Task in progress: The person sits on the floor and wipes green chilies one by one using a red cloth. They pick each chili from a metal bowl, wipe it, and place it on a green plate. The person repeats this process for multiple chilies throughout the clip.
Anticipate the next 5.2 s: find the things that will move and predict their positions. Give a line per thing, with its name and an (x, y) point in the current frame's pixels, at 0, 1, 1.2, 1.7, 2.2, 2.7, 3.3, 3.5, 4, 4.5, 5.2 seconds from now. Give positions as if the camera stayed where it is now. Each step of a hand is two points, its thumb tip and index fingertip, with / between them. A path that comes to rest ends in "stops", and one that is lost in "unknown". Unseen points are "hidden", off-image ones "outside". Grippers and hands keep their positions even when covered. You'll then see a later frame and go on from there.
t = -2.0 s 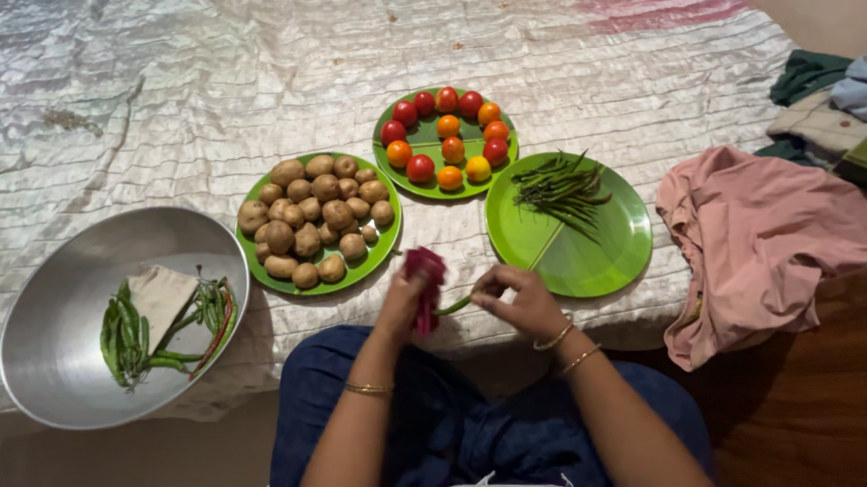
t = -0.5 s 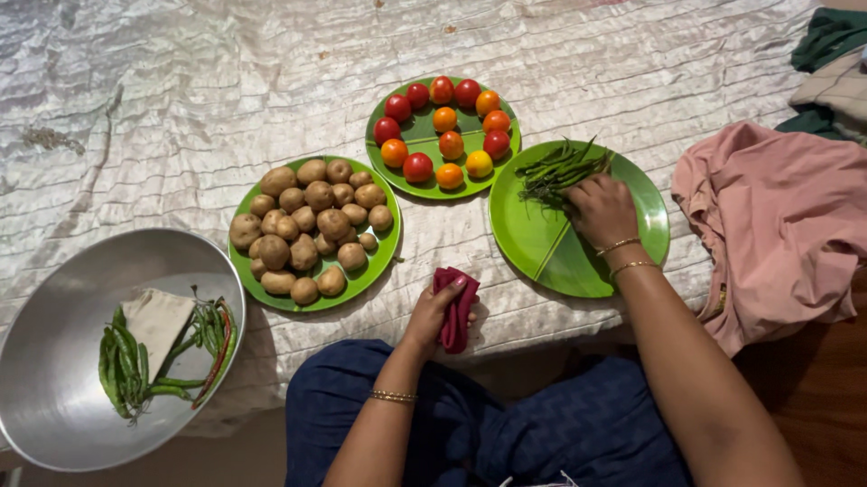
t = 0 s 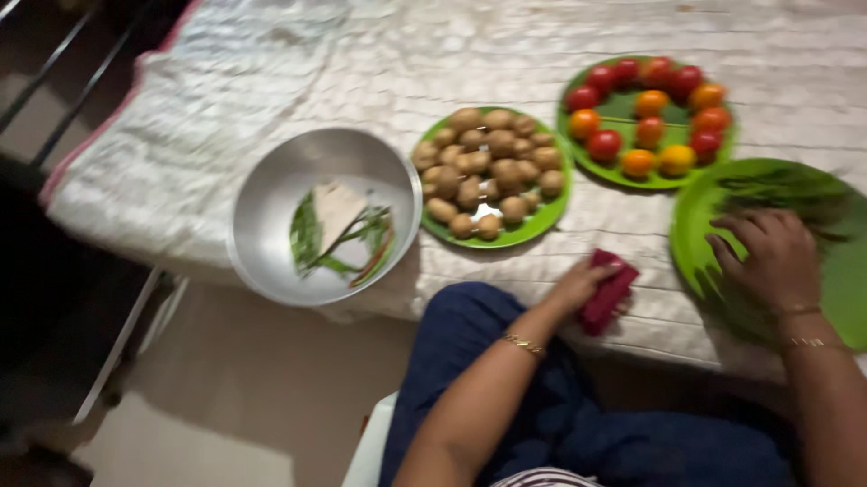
red cloth: (607, 289) hidden hidden hidden hidden hidden (603, 295) (604, 296) (601, 298) (579, 303) (585, 270)
green chili: hidden hidden hidden hidden hidden hidden (346, 264) (348, 258) (311, 235) (576, 245) (596, 274)
right hand: (709, 239)/(719, 230) (310, 301)/(346, 294) (314, 298)/(350, 282) (334, 292)/(366, 277) (361, 263)/(371, 255) (343, 292)/(345, 282) (368, 281)/(372, 270) (369, 280)/(376, 270) (347, 238)/(340, 236) (602, 266)/(600, 252) (606, 287)/(608, 274)

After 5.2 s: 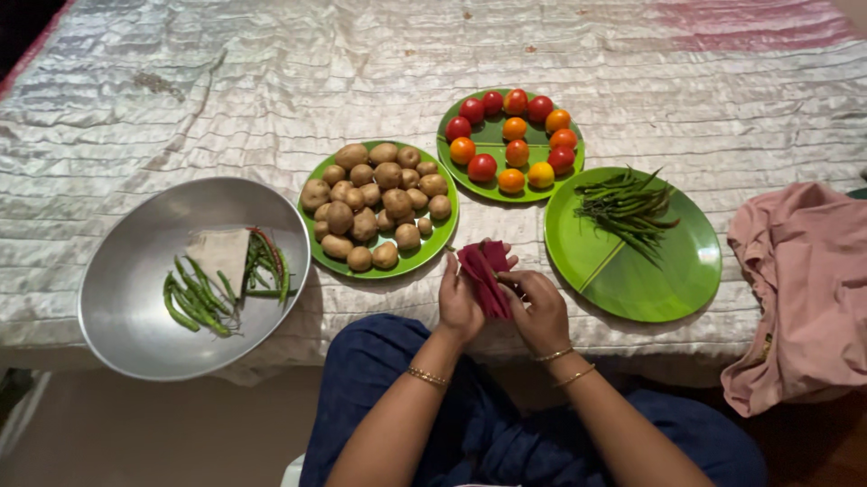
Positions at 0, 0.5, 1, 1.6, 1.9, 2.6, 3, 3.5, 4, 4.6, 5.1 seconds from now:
red cloth: (485, 276) (470, 293) (459, 293) (449, 276) (485, 284) (455, 275) (421, 250) (511, 283) (510, 302) (516, 296) (489, 273)
green chili: (493, 277) hidden hidden (503, 278) (479, 271) (470, 298) (464, 314) (507, 317) (522, 297) (540, 273) (507, 268)
left hand: (450, 253)/(489, 241) (461, 270)/(474, 273) (444, 253)/(460, 263) (412, 248)/(438, 243) (492, 285)/(515, 276) (461, 270)/(472, 274) (418, 243)/(432, 257) (504, 284)/(518, 293) (523, 295)/(527, 309) (520, 295)/(524, 301) (506, 278)/(507, 272)
right hand: (503, 288)/(503, 276) (488, 304)/(486, 291) (485, 321)/(483, 308) (526, 300)/(535, 295) (502, 308)/(508, 297) (492, 317)/(498, 306) (496, 331)/(505, 325) (534, 308)/(537, 299) (529, 296)/(534, 287) (567, 260)/(568, 259) (536, 274)/(540, 274)

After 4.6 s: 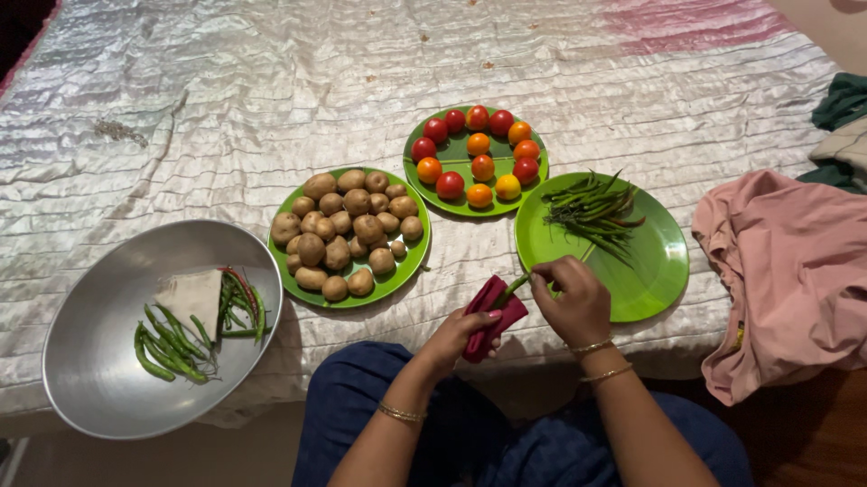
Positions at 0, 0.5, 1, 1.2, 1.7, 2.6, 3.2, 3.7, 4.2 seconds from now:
red cloth: (492, 314) (463, 292) (430, 290) (421, 287) (390, 273) (479, 301) (471, 300) (473, 300) (465, 288)
green chili: (511, 289) (481, 285) (471, 290) (467, 292) (457, 298) (495, 288) (494, 280) (491, 282) (462, 334)
left hand: (495, 313)/(501, 317) (479, 296)/(481, 289) (434, 285)/(446, 289) (421, 279)/(433, 287) (392, 266)/(380, 258) (488, 303)/(491, 297) (475, 297)/(479, 294) (477, 296)/(482, 294) (455, 291)/(462, 282)
right hand: (536, 274)/(537, 272) (510, 289)/(514, 288) (468, 331)/(475, 323) (466, 328)/(472, 322) (489, 303)/(493, 299) (508, 280)/(513, 281) (518, 273)/(522, 269) (507, 273)/(515, 271) (476, 315)/(472, 314)

